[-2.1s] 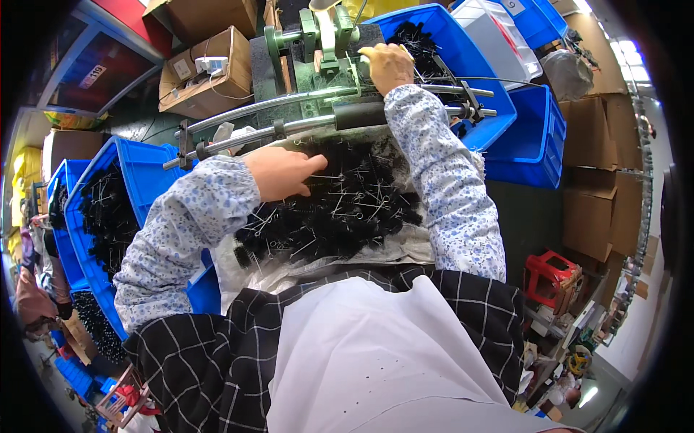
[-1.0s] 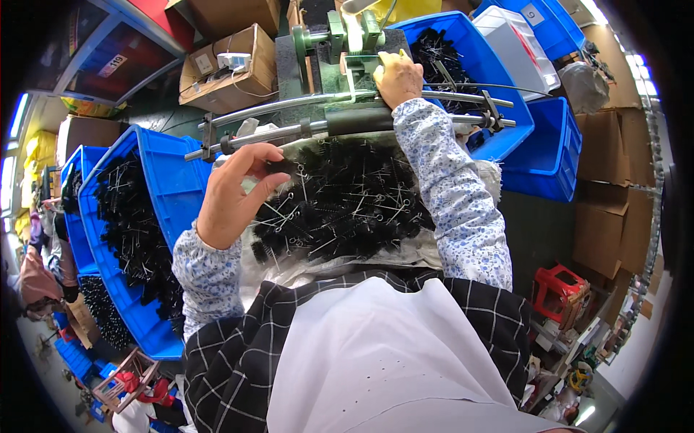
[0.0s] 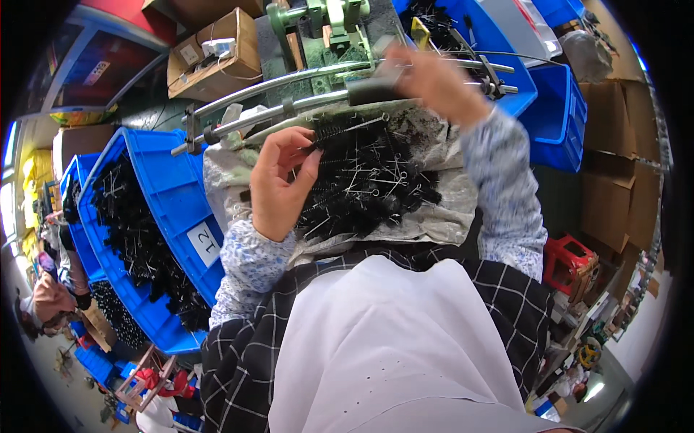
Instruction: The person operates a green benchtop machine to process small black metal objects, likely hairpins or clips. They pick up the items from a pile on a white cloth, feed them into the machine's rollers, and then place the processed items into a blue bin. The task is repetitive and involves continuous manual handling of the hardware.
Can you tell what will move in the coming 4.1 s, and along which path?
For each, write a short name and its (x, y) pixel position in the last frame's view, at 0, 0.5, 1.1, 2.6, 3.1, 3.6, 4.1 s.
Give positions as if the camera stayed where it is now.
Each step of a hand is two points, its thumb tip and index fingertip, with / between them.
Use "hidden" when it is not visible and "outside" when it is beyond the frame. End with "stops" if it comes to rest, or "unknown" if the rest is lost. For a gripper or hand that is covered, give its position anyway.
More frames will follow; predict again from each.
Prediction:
black bristle brush with wire handle: (345, 130) (380, 26) (375, 29) (379, 26) hidden hidden hidden
black bristle brush with wire handle: hidden hidden (333, 197) (327, 158) (346, 140) (368, 26) (365, 26)
left hand: (319, 155)/(308, 138) (327, 206)/(332, 184) (325, 198)/(331, 188) (295, 181)/(289, 169) (321, 163)/(313, 153) (335, 206)/(343, 191) (344, 221)/(347, 195)
right hand: (398, 76)/(396, 56) (396, 30)/(394, 28) (389, 31)/(388, 27) (400, 30)/(401, 22) (369, 111)/(363, 94) (387, 29)/(383, 26) (380, 28)/(373, 19)

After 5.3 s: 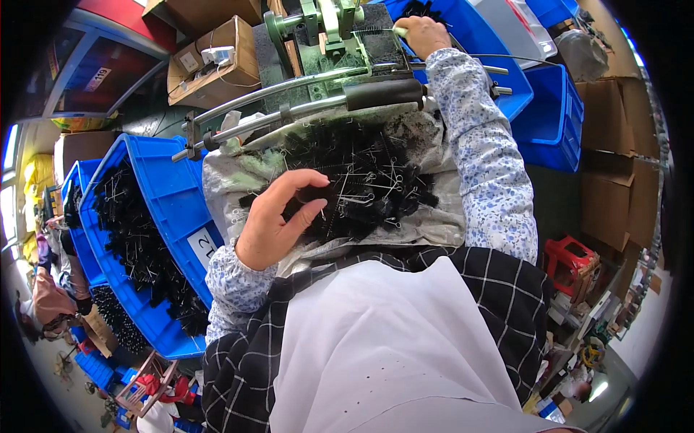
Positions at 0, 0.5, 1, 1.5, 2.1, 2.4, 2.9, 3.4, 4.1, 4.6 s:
black bristle brush with wire handle: (345, 184) (301, 142) (359, 36) (372, 32) (345, 34) (376, 30) hidden hidden hidden hidden
black bristle brush with wire handle: hidden hidden hidden (335, 207) (332, 187) (349, 175) (336, 153) (357, 35) (360, 33) (349, 33)
left hand: (320, 206)/(322, 182) (312, 178)/(293, 144) (351, 236)/(363, 214) (327, 218)/(328, 194) (317, 205)/(310, 180) (323, 195)/(323, 173) (322, 172)/(316, 145) (344, 232)/(355, 213) (353, 210)/(366, 188) (362, 230)/(374, 215)
right hand: (406, 26)/(401, 23) (329, 125)/(320, 112) (379, 36)/(370, 29) (385, 42)/(390, 27) (364, 43)/(368, 35) (393, 29)/(391, 24) (340, 155)/(329, 135) (375, 37)/(370, 29) (375, 44)/(377, 29) (368, 44)/(370, 31)

